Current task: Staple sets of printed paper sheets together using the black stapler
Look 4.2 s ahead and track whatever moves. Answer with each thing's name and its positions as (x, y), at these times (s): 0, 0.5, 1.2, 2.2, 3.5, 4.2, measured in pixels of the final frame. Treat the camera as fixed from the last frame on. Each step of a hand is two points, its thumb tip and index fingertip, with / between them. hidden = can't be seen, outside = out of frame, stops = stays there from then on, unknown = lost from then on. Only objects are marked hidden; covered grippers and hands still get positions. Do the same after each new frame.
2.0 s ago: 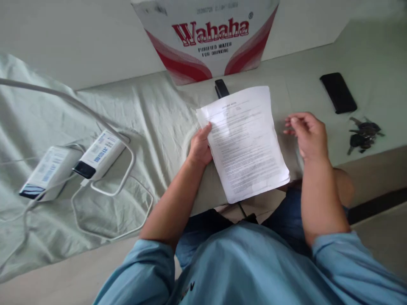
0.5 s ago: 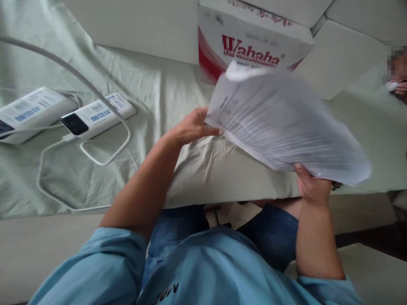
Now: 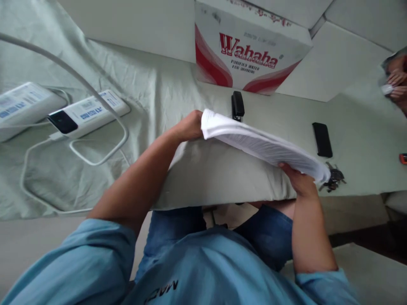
stack of printed paper sheets: (264, 146) (264, 141) (266, 158) (275, 153) (260, 161) (244, 168)
right hand: (279, 163)/(287, 154) (276, 168)/(282, 157) (276, 182)/(279, 174) (274, 176)/(281, 170) (255, 195)/(261, 186) (270, 161)/(276, 158)

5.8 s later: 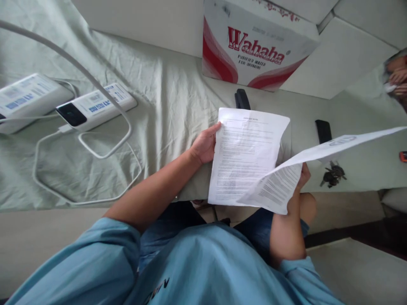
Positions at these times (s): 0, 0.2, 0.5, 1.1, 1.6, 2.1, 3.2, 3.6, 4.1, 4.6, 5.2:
stack of printed paper sheets: (249, 161) (256, 166) (252, 160) (250, 160) (246, 161) (245, 162) (245, 156) (250, 145) (304, 101) (272, 122) (249, 171)
left hand: (223, 122)/(239, 129) (225, 125)/(238, 133) (225, 124)/(239, 133) (230, 130)/(237, 130) (227, 128)/(237, 131) (228, 129)/(235, 133) (232, 130)/(239, 130) (230, 127)/(238, 124) (234, 104)/(251, 114) (241, 137)/(237, 146) (237, 142)/(231, 155)

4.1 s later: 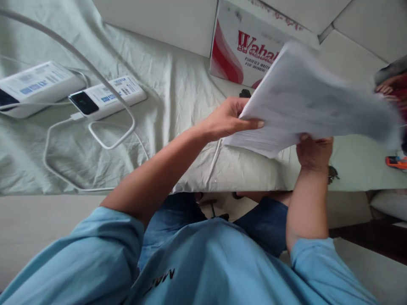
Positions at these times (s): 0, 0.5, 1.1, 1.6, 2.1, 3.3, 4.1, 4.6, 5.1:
stack of printed paper sheets: (305, 102) (275, 121) (251, 166) (249, 167) (249, 164) (247, 167) (242, 171) (244, 171) (247, 172)
black stapler: (245, 93) (245, 93) (245, 93) (245, 93) (245, 93) (245, 93) (244, 111) stops
left hand: (242, 102)/(256, 112) (246, 134)/(241, 142) (241, 138)/(235, 150) (249, 129)/(243, 141) (248, 130)/(239, 143) (246, 133)/(240, 142) (239, 133)/(245, 132) (239, 133)/(244, 132) (242, 138)/(243, 135)
right hand: (298, 133)/(304, 125) (288, 131)/(288, 124) (279, 155)/(272, 155) (274, 138)/(276, 131) (250, 127)/(242, 125) (249, 125)/(251, 136) (238, 101)/(238, 93) (238, 106)/(238, 100) (240, 109)/(240, 101)

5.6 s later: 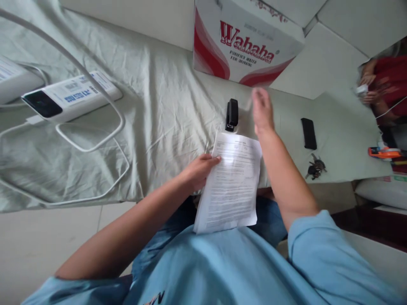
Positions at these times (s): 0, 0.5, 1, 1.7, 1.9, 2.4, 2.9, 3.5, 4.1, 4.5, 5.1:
stack of printed paper sheets: (230, 182) (230, 175) (235, 164) (236, 160) (236, 161) (239, 161) (246, 170) (240, 171) (235, 170) (247, 168) (234, 169)
left hand: (223, 158)/(224, 158) (217, 162)/(217, 168) (219, 155)/(218, 160) (216, 151)/(217, 156) (209, 145)/(218, 153) (204, 142)/(218, 147) (204, 145)/(219, 151) (207, 147)/(222, 151) (209, 150)/(221, 155) (208, 149)/(220, 155) (206, 146)/(221, 150)
right hand: (253, 93)/(250, 90) (264, 170)/(263, 154) (254, 165)/(254, 156) (259, 163)/(262, 162) (261, 161)/(261, 160) (264, 160)/(263, 162) (288, 170)/(285, 162) (265, 163)/(264, 159) (261, 160)/(258, 158) (283, 164)/(280, 167) (261, 162)/(259, 164)

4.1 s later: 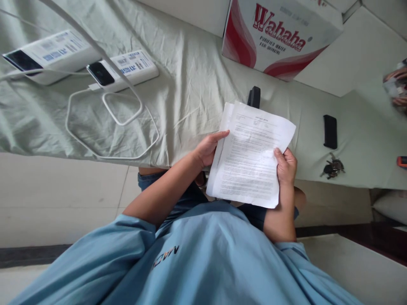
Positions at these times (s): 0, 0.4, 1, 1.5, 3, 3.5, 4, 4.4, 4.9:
stack of printed paper sheets: (250, 155) (262, 155) (249, 155) (246, 154) (275, 112) (270, 145) (273, 136) (283, 125) (258, 151)
left hand: (229, 132)/(239, 139) (228, 131)/(238, 139) (226, 128)/(239, 134) (226, 124)/(240, 132) (216, 125)/(219, 114) (231, 142)/(231, 133) unknown
right hand: (276, 148)/(274, 148) (298, 157)/(294, 160) (277, 151)/(274, 154) (274, 147)/(271, 152) (283, 162)/(297, 147) (285, 157)/(289, 153) (290, 154)/(293, 148) (293, 151)/(302, 139) (292, 176)/(290, 168)

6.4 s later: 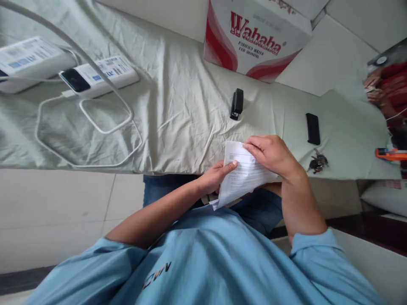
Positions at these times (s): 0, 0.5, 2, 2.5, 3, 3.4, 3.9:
stack of printed paper sheets: (245, 174) (242, 172) (240, 164) (245, 156) (244, 155) (243, 155) (233, 168)
right hand: (246, 144)/(244, 147) (243, 137)/(246, 145) (241, 121)/(240, 125) (245, 117)/(244, 121) (236, 89)/(238, 83) (228, 99)/(229, 89) (266, 97)/(264, 92)

